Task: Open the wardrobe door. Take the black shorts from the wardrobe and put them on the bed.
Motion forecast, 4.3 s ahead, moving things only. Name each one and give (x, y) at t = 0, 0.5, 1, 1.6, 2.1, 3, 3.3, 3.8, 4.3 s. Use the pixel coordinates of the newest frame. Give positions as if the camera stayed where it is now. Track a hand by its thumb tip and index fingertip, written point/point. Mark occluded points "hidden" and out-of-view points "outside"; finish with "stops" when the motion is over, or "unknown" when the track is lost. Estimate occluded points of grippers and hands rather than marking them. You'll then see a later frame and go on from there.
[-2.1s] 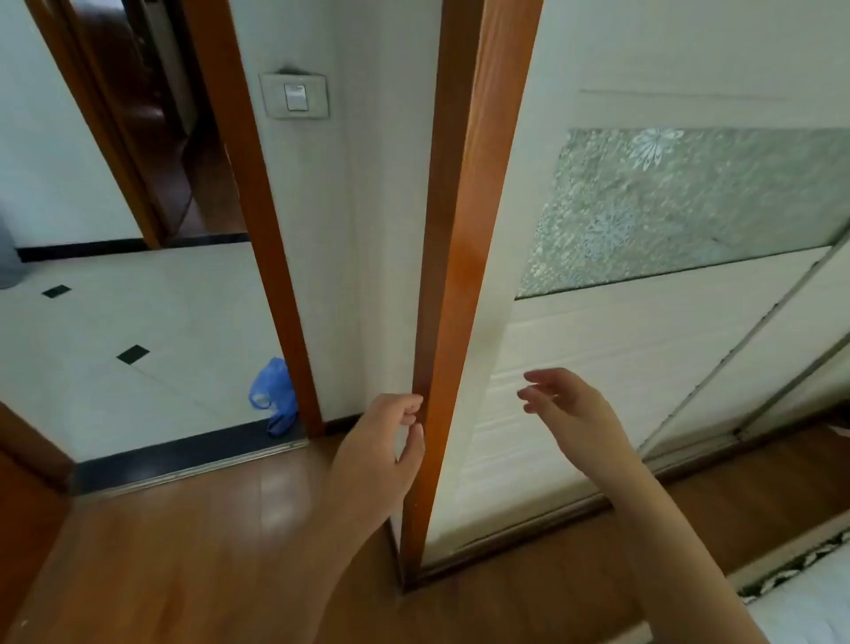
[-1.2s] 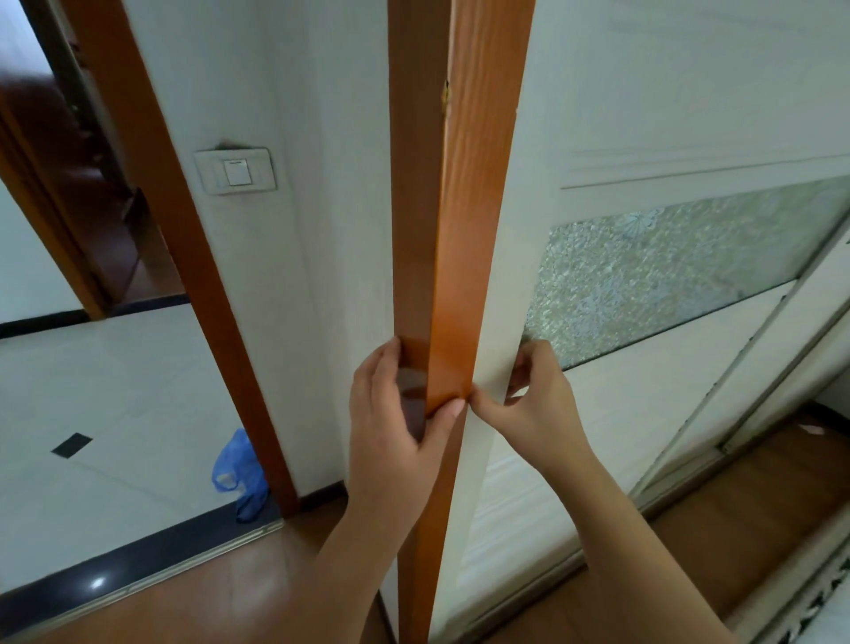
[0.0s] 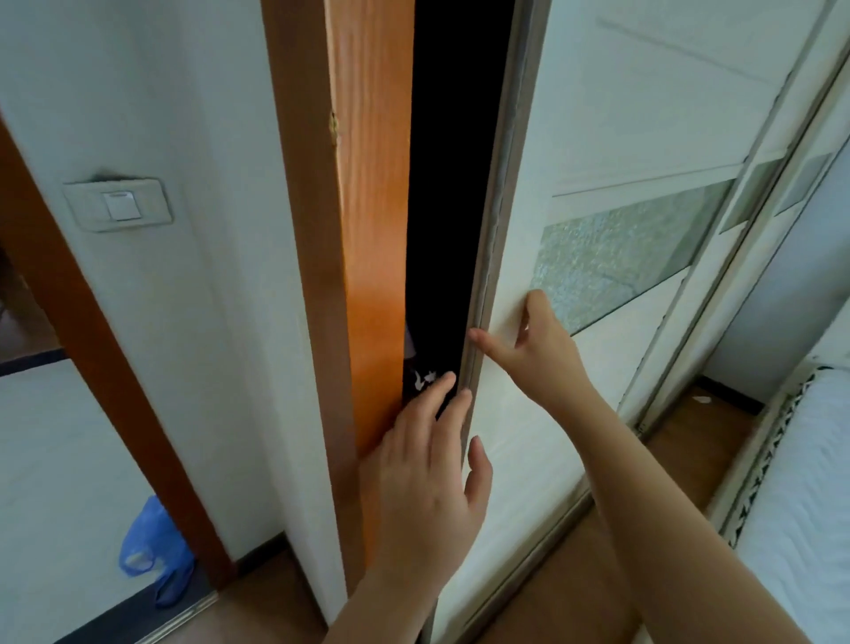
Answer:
white sliding wardrobe door with glass band: (624, 259) (669, 233) (712, 210) (740, 198) (749, 197) (757, 169) stops
black shorts on blue hanger: hidden hidden (555, 207) (555, 207) (555, 207) (555, 207) (555, 207) (555, 180) (561, 173)
left hand: (477, 431)/(467, 384) (574, 352)/(541, 309) (634, 287)/(608, 275) (680, 262)/(650, 257) (692, 254)/(664, 251) (655, 99)/(649, 83) (603, 53)/(591, 30) (575, 49)/(579, 28) (584, 47)/(594, 19)
right hand: (469, 329)/(521, 324) (545, 292)/(584, 291) (620, 262)/(648, 260) (666, 238)/(684, 237) (678, 232)/(693, 229) (661, 157)/(659, 157) (627, 60)/(625, 64) (596, 37)/(607, 40) (617, 37)/(619, 51)

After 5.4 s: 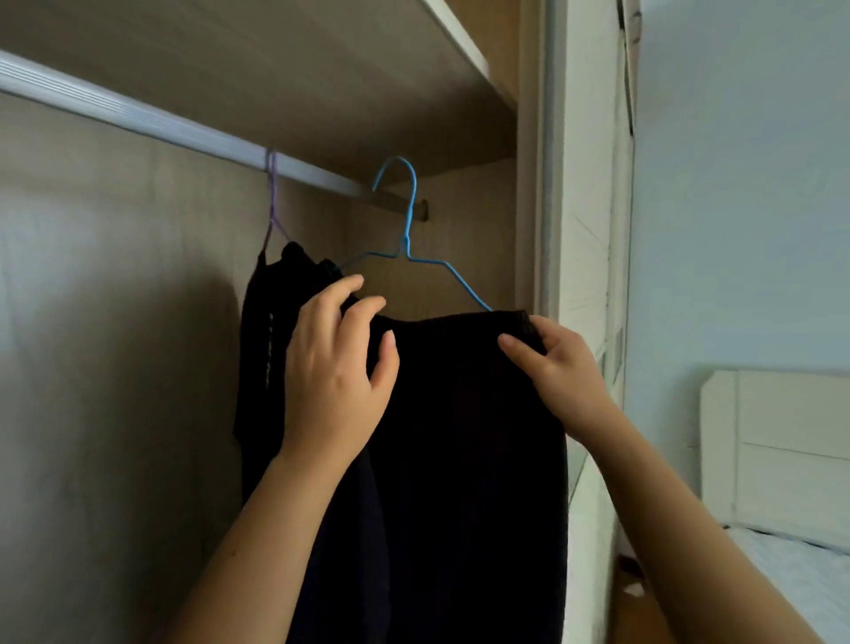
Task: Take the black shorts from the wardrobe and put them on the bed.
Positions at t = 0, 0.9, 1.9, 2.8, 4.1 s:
black shorts on blue hanger: (465, 491) outside hidden hidden hidden
left hand: (381, 327)/(371, 300) (683, 511)/(656, 477) unknown
right hand: (497, 335)/(490, 336) outside unknown

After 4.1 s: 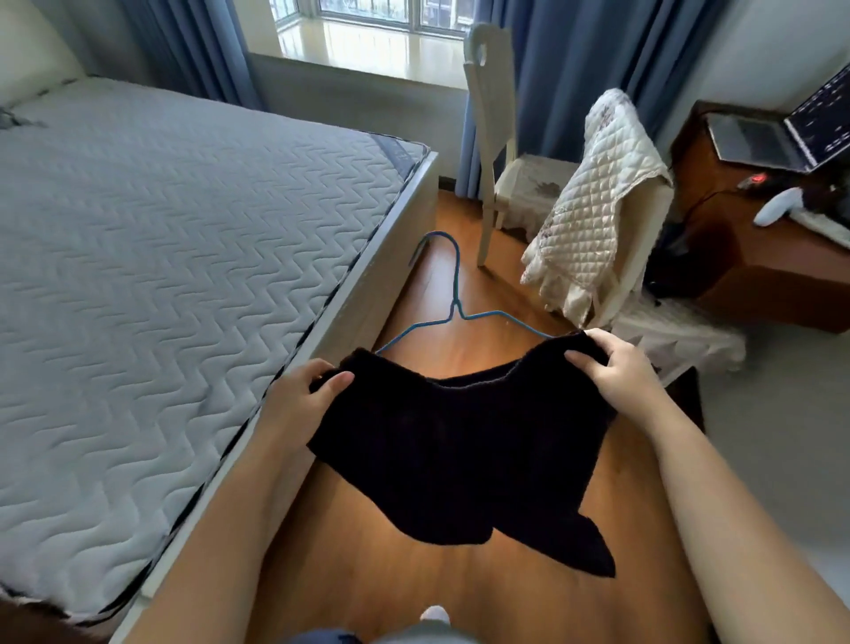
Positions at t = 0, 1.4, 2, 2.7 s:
black shorts on blue hanger: (465, 451) (94, 339) (91, 334) (119, 383)
left hand: (350, 370)/(350, 381) outside outside outside
right hand: (563, 351)/(561, 345) (62, 213)/(63, 215) (59, 240)/(60, 245) (112, 318)/(118, 319)

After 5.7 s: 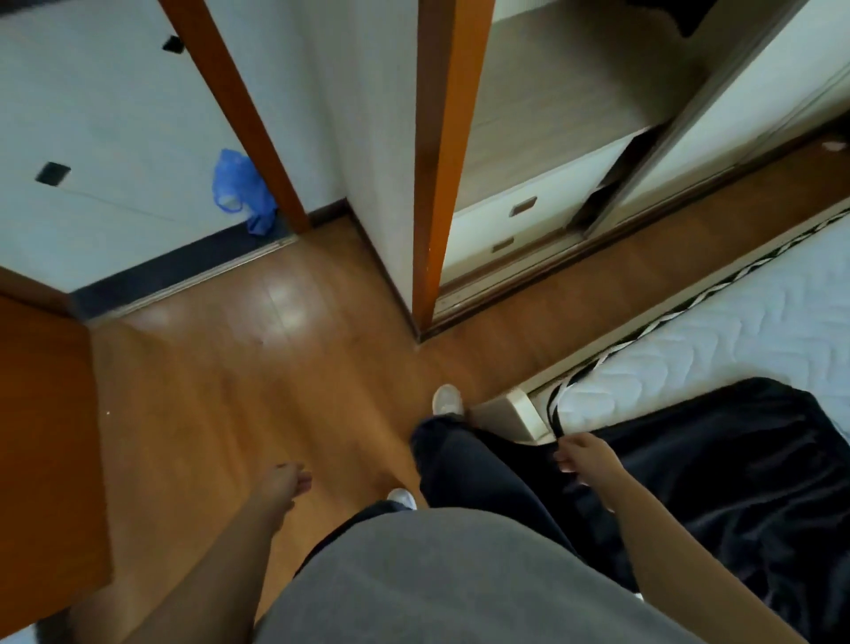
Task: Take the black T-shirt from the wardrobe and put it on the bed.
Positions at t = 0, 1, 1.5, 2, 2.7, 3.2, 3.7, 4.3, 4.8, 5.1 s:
left hand: (300, 463)/(309, 467) outside outside outside outside unknown
right hand: (562, 447)/(557, 451) outside outside outside unknown

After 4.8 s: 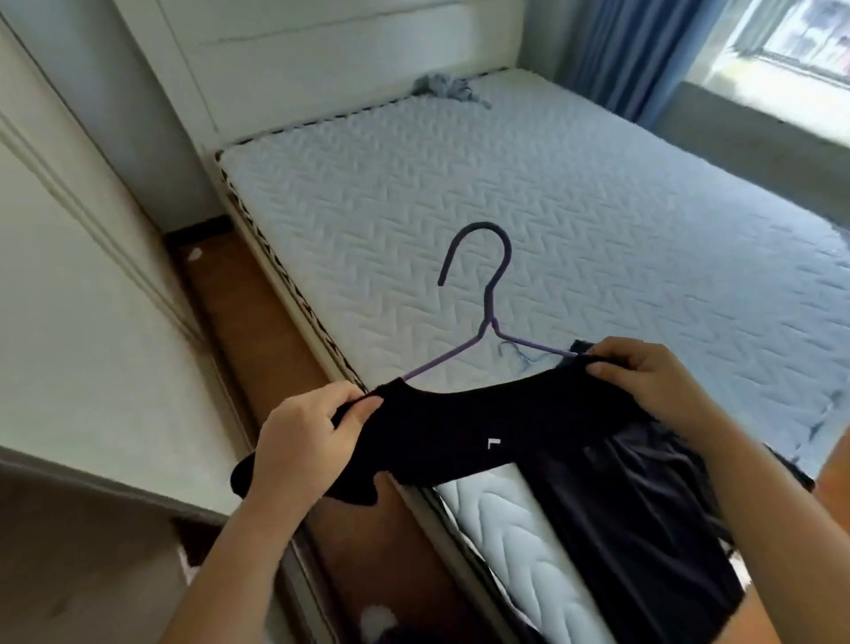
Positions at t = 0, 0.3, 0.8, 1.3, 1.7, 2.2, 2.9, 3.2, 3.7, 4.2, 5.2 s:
black Li-Ning T-shirt on purple hanger: (458, 432) (564, 507) (637, 640) outside outside outside outside outside outside outside (758, 409)
left hand: (378, 395)/(365, 411) (518, 455)/(501, 464) (665, 552)/(652, 563) (766, 590)/(752, 592) outside outside outside outside outside outside (715, 342)/(712, 351)
right hand: (582, 368)/(578, 373) (718, 477)/(721, 481) outside outside outside outside outside outside outside outside (772, 293)/(765, 298)

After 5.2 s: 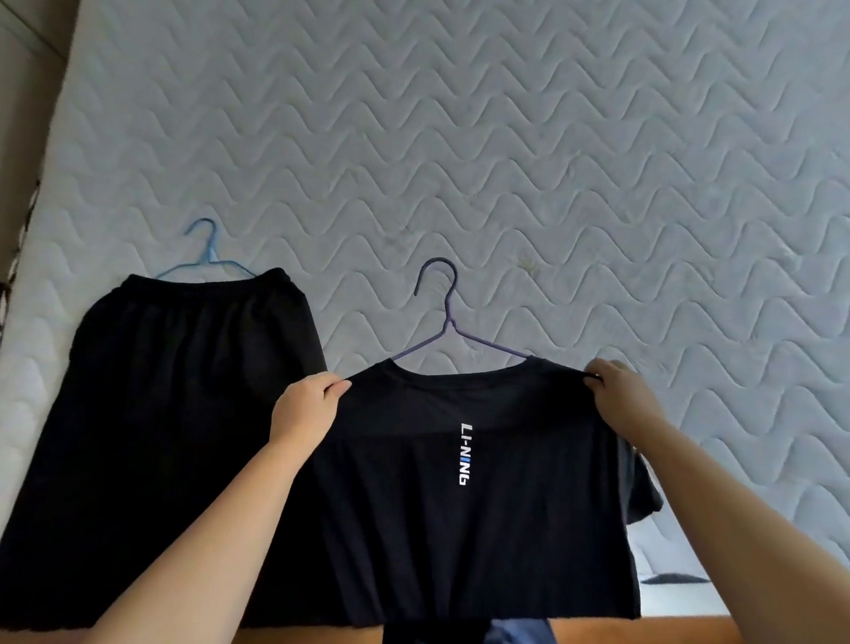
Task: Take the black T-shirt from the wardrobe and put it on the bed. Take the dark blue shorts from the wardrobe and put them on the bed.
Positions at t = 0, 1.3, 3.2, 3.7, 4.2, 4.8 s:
black Li-Ning T-shirt on purple hanger: (465, 498) (462, 401) (489, 338) (489, 338) hidden hidden
left hand: (344, 376)/(344, 387) (388, 262)/(373, 253) unknown
right hand: (591, 377)/(584, 378) (576, 268)/(581, 258) unknown

